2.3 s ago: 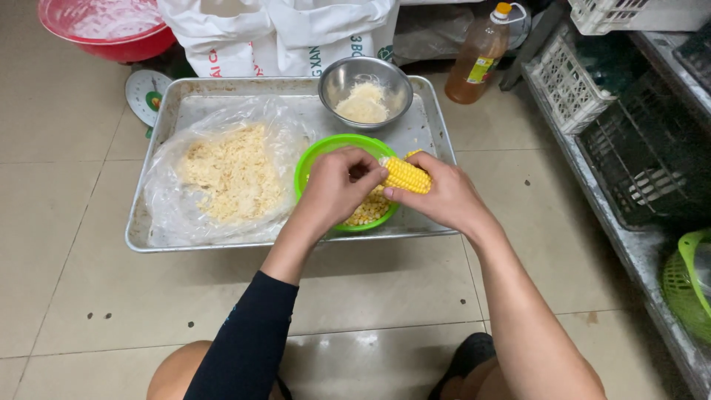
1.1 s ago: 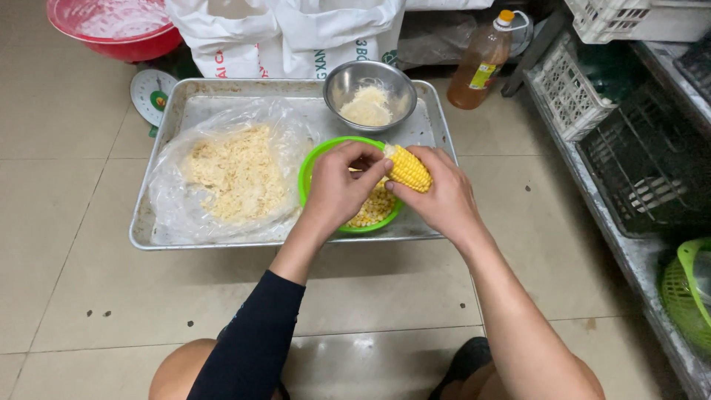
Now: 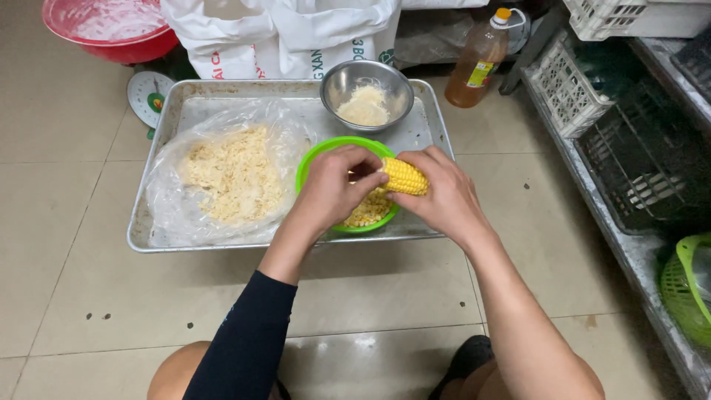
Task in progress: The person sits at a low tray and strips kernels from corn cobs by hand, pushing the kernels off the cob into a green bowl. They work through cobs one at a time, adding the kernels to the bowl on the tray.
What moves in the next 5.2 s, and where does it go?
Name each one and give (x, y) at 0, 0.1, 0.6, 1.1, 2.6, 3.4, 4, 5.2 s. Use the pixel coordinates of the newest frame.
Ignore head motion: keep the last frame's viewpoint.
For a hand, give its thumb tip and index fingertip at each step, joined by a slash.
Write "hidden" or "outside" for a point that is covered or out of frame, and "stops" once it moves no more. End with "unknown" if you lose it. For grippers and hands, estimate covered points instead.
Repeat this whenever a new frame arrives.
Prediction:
left hand: (384, 177)/(376, 167) (380, 174)/(378, 167) (380, 164)/(375, 160) (370, 164)/(373, 151) (379, 171)/(375, 163) (377, 167)/(376, 163) (381, 167)/(375, 163) (387, 172)/(374, 168)
right hand: (393, 196)/(399, 158) (392, 196)/(398, 157) (385, 194)/(395, 165) (389, 191)/(410, 161) (402, 189)/(398, 151) (407, 187)/(399, 149) (413, 178)/(400, 150) (403, 194)/(398, 156)

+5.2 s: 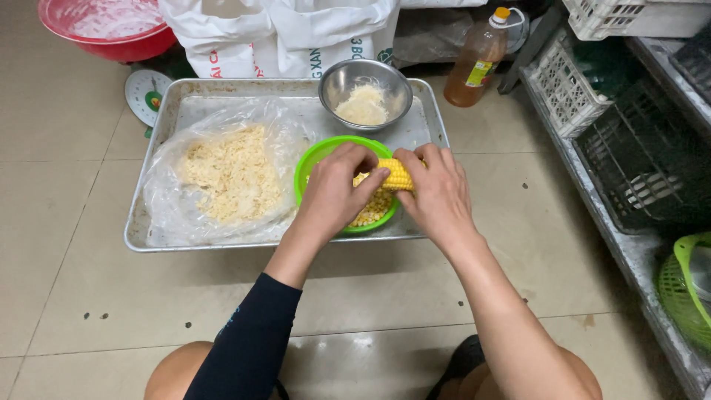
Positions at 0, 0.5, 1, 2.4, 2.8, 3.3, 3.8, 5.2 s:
left hand: (385, 171)/(372, 167) (379, 169)/(375, 164) (380, 169)/(376, 163) (380, 167)/(376, 161) (371, 162)/(368, 157) (382, 169)/(373, 168) (380, 167)/(377, 162) (372, 163)/(376, 151)

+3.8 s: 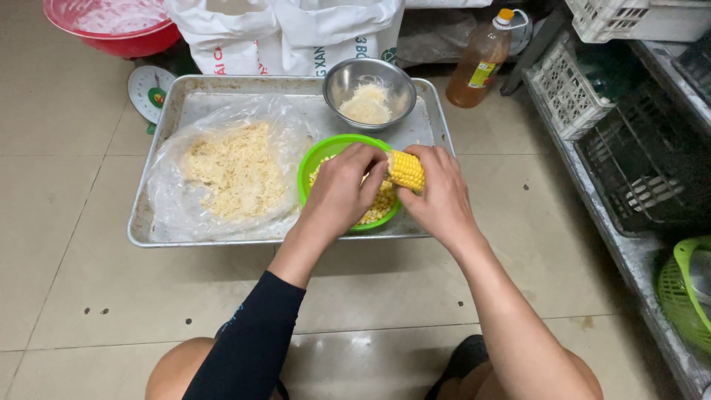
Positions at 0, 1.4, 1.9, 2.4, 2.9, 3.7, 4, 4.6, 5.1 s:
yellow corn cob: (408, 170) (406, 171) (408, 180) (411, 179) (409, 181) (406, 189) (415, 180) (407, 185) (407, 186)
left hand: (384, 165)/(380, 160) (376, 161)/(380, 150) (385, 182)/(387, 172) (387, 172)/(385, 165) (391, 190)/(389, 171) (389, 189)/(388, 174) (380, 176)/(373, 171) (389, 188)/(387, 182) (388, 186)/(387, 182)
right hand: (403, 188)/(409, 151) (395, 186)/(406, 152) (395, 198)/(402, 162) (392, 197)/(409, 166) (397, 199)/(402, 162) (390, 211)/(406, 174) (404, 198)/(413, 163) (403, 205)/(403, 168) (398, 205)/(402, 168)

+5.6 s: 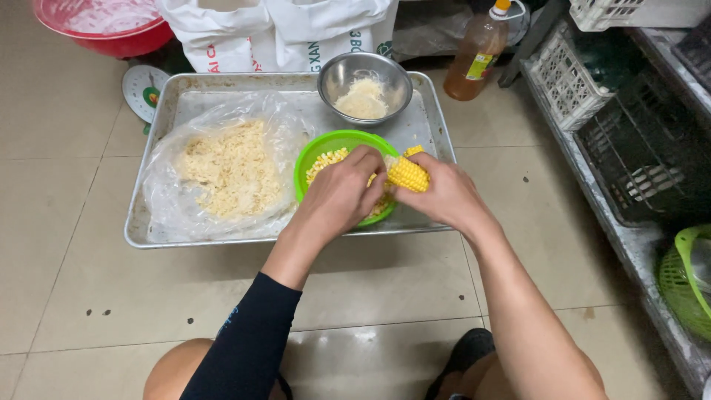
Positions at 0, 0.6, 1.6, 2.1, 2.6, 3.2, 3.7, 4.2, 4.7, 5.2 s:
yellow corn cob: (408, 174) (403, 181) (406, 182) (403, 187) (407, 183) (405, 182) (405, 185) (406, 179) (408, 183) (404, 189)
left hand: (384, 177)/(378, 170) (388, 189)/(384, 178) (392, 192)/(386, 175) (385, 187)/(384, 184) (380, 172)/(374, 167) (388, 186)/(388, 176) (388, 185)/(384, 183) (375, 173)/(364, 170) (392, 196)/(389, 177) (386, 194)/(385, 184)
right hand: (396, 192)/(408, 164) (405, 202)/(396, 163) (403, 201)/(401, 166) (403, 206)/(397, 169) (397, 207)/(411, 165) (407, 202)/(398, 162) (406, 206)/(396, 166) (408, 199)/(404, 163) (405, 201)/(401, 165) (405, 205)/(399, 171)

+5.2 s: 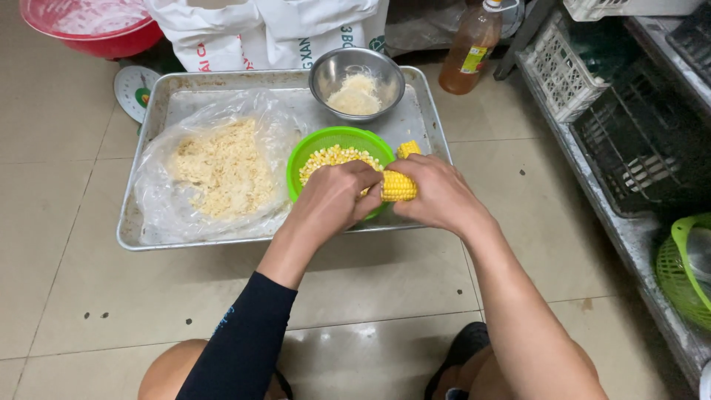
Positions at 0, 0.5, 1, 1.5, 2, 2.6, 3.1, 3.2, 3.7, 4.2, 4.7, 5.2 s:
yellow corn cob: (398, 187) (398, 185) (396, 181) (393, 184) (393, 177) (395, 176) (408, 164) (403, 165) (389, 168) (389, 172) stops
left hand: (379, 192)/(378, 182) (372, 178)/(367, 172) (378, 184)/(372, 179) (364, 180)/(358, 178) (385, 185)/(374, 169) (380, 180)/(375, 173) (378, 180)/(367, 171) (380, 185)/(372, 165) (382, 173)/(370, 161) (375, 177)/(371, 165) (374, 181)/(372, 169) (373, 172)/(371, 160)
right hand: (399, 203)/(392, 168) (401, 203)/(396, 165) (396, 201)/(400, 169) (404, 203)/(392, 168) (393, 194)/(389, 159) (395, 196)/(392, 158) (410, 183)/(409, 148) (408, 186)/(403, 148) (393, 184)/(384, 148) (391, 190)/(384, 153) (390, 193)/(388, 157) (393, 194)/(393, 157)

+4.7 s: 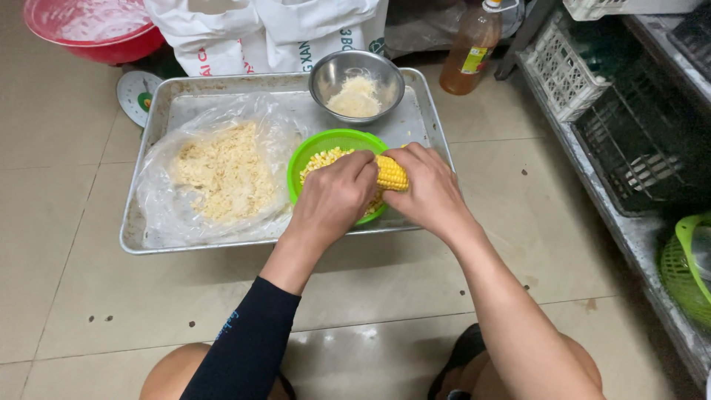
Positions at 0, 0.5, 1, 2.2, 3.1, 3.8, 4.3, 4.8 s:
left hand: (373, 181)/(370, 169) (372, 172)/(369, 161) (373, 166)/(367, 159) (374, 169)/(367, 160) (370, 180)/(362, 176) (375, 182)/(376, 167) (368, 169)/(364, 158) (385, 181)/(375, 166)

